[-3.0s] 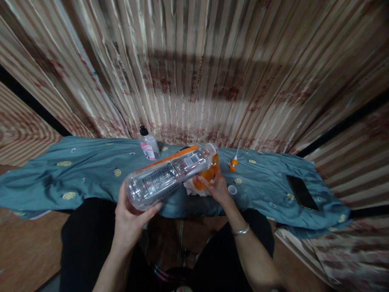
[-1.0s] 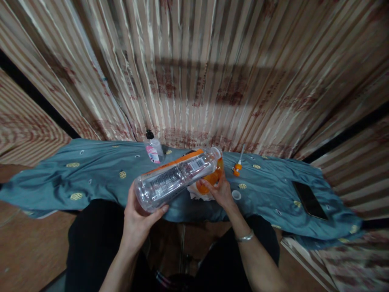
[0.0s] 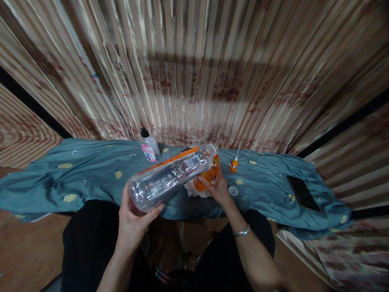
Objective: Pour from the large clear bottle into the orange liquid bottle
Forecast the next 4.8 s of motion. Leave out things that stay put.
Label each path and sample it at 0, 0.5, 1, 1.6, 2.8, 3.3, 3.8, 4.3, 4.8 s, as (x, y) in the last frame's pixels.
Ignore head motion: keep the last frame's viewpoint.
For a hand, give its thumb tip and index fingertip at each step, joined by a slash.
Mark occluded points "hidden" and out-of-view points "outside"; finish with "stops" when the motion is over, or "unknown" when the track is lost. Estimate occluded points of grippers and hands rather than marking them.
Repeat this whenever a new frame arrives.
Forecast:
left hand: (164, 201)/(140, 178) (164, 201)/(140, 178) (163, 201)/(139, 179) (164, 201)/(140, 179) (160, 199)/(136, 176) (160, 198)/(132, 175) stops

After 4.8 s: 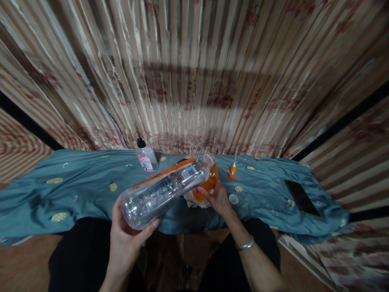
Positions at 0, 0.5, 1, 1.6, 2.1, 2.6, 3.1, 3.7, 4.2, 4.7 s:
left hand: (157, 215)/(129, 192) (157, 214)/(130, 192) (158, 214)/(130, 193) (158, 217)/(130, 193) (159, 216)/(130, 193) (160, 218)/(131, 194) (160, 218)/(131, 194) (161, 217)/(130, 192) (160, 217)/(136, 194) (162, 217)/(138, 194)

